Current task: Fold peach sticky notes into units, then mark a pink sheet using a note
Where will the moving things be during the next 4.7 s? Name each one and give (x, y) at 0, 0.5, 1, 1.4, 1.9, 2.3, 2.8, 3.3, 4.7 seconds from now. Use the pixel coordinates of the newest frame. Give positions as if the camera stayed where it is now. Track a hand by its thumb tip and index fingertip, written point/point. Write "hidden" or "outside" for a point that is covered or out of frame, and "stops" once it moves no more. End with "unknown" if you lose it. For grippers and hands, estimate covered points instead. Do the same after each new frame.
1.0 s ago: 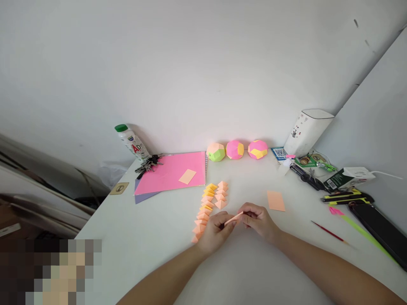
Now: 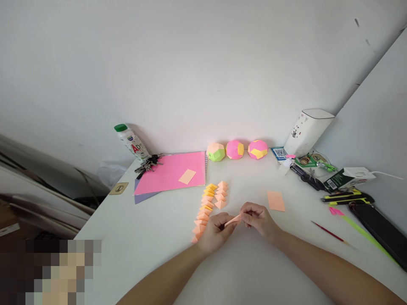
peach sticky note: (234, 219) (237, 218) (236, 227) stops
left hand: (237, 221)/(237, 230) (236, 219)/(237, 228) (237, 220)/(237, 231) (236, 220)/(240, 228) (235, 220)/(237, 232) (232, 219)/(238, 231) (229, 221)/(226, 226) stops
right hand: (241, 214)/(243, 219) (245, 208)/(245, 215) (238, 218)/(239, 220) (238, 219)/(236, 222) (237, 220)/(236, 223) (238, 220)/(236, 222) (237, 221)/(236, 224) (237, 219)/(237, 223) (242, 218)/(247, 220)

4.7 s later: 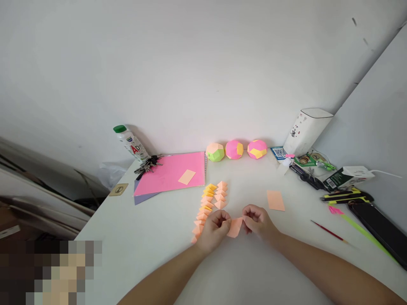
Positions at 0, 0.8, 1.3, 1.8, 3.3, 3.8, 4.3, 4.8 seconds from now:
peach sticky note: (235, 226) (234, 223) (233, 222) (233, 219) (234, 218) (234, 213) (234, 218) (236, 219)
left hand: (233, 221)/(228, 224) (229, 215)/(225, 219) (225, 209)/(228, 213) (226, 210)/(232, 213) (235, 220)/(233, 211) (234, 216)/(230, 214) (231, 214)/(223, 215) (236, 224)/(236, 216)
right hand: (242, 218)/(246, 220) (241, 213)/(244, 218) (241, 212)/(242, 216) (240, 215)/(240, 215) (237, 221)/(234, 210) (240, 214)/(242, 217) (238, 218)/(242, 223) (237, 219)/(241, 223)

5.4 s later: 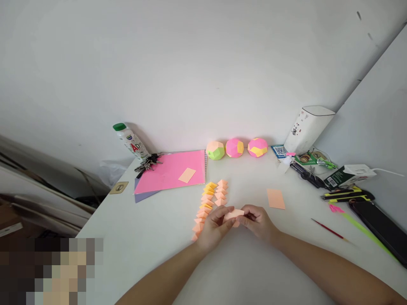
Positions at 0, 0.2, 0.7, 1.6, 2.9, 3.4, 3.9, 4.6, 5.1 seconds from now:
peach sticky note: (235, 215) (235, 216) (235, 217) (234, 217) (235, 218) (234, 218) (238, 223) stops
left hand: (234, 218)/(235, 211) (235, 218)/(238, 214) (235, 219)/(240, 222) (236, 219)/(235, 230) (235, 219)/(233, 227) (237, 219)/(236, 226) (235, 218)/(235, 227) (236, 219)/(235, 232) (231, 214)/(233, 226)
right hand: (238, 216)/(244, 223) (239, 215)/(245, 222) (239, 214)/(238, 215) (239, 214)/(242, 219) (242, 210)/(244, 217) (239, 216)/(238, 217) (237, 217)/(236, 220) stops

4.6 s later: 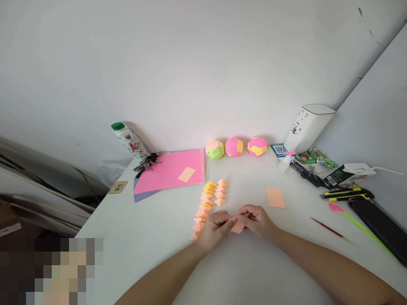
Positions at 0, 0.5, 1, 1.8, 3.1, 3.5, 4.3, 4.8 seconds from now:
left hand: (236, 218)/(235, 232) (231, 213)/(233, 225) (233, 221)/(229, 224) (235, 221)/(230, 223) (233, 222)/(229, 225) (234, 224)/(230, 227) (229, 212)/(225, 218) (234, 216)/(232, 223)
right hand: (238, 216)/(238, 220) (238, 216)/(238, 220) (237, 219)/(240, 223) (238, 218)/(240, 223) (239, 222)/(242, 223) (241, 224)/(244, 225) (238, 213)/(241, 217) (236, 216)/(238, 219)

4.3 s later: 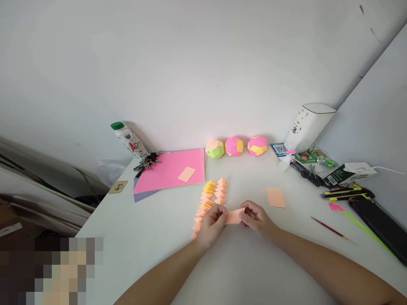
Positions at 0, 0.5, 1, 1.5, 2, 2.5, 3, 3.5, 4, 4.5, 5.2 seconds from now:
left hand: (229, 211)/(225, 217) (234, 216)/(232, 222) (239, 221)/(232, 214) (233, 218)/(237, 211) (235, 220)/(238, 209) (236, 217)/(240, 216) (236, 218)/(240, 220) (235, 219)/(237, 224) (237, 217)/(236, 222) (236, 215)/(235, 213) (236, 215)/(233, 213)
right hand: (239, 213)/(241, 216) (236, 216)/(238, 219) (235, 219)/(238, 219) (236, 220)/(248, 224) (237, 217)/(245, 223) (238, 215)/(239, 213) (238, 215)/(239, 220) (238, 216)/(239, 223) (238, 214)/(238, 219) (238, 214)/(234, 213) (238, 215)/(232, 219)

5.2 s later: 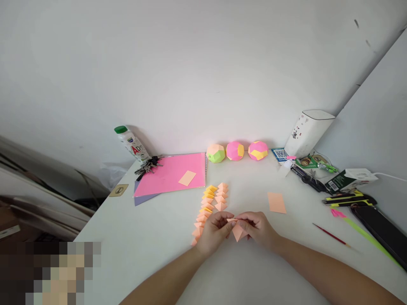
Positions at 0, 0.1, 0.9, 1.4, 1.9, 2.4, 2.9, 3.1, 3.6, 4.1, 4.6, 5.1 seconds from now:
left hand: (236, 221)/(233, 218) (236, 221)/(234, 222) (234, 220)/(229, 222) (232, 218)/(229, 220) (235, 221)/(230, 225) (233, 221)/(229, 225) (228, 218)/(225, 221) (235, 223)/(231, 224) (231, 224)/(226, 225) (235, 225)/(230, 228) (227, 217)/(223, 223) (230, 214)/(227, 208)
right hand: (238, 221)/(232, 224) (238, 221)/(233, 225) (238, 221)/(234, 226) (238, 220)/(235, 226) (237, 221)/(234, 226) (237, 222)/(234, 227) (238, 221)/(236, 227) (237, 223)/(236, 229) (243, 223)/(245, 227) (237, 225)/(239, 231) (241, 220)/(246, 225) (240, 218)/(240, 220)

